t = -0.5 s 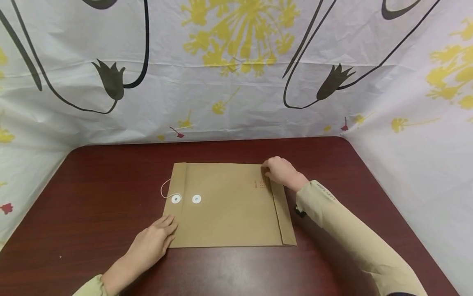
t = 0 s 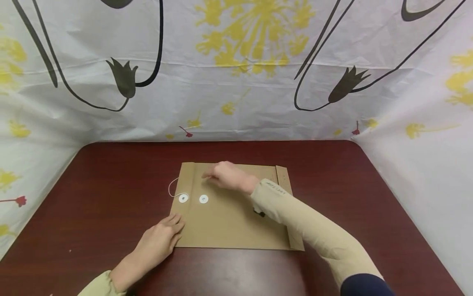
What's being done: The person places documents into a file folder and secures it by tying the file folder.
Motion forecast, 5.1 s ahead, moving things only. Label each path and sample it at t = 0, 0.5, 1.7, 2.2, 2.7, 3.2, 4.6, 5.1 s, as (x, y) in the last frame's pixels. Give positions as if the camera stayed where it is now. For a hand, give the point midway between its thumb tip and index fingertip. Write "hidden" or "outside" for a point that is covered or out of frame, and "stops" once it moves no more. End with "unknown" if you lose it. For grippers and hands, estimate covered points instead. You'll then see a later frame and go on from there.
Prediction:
right hand: (210, 178) (189, 194) (192, 189) (204, 185) (205, 186) (205, 186) (214, 192) (213, 190)

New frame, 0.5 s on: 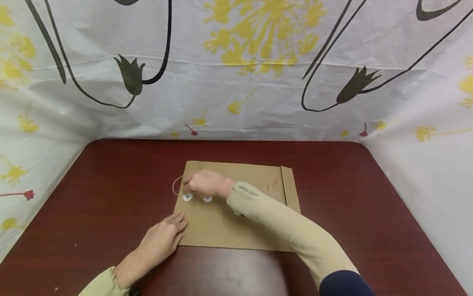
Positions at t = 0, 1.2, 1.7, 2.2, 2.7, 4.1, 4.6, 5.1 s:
right hand: (193, 192) (196, 187) (209, 184) (209, 185) (209, 185) (218, 192) (217, 189) (217, 185)

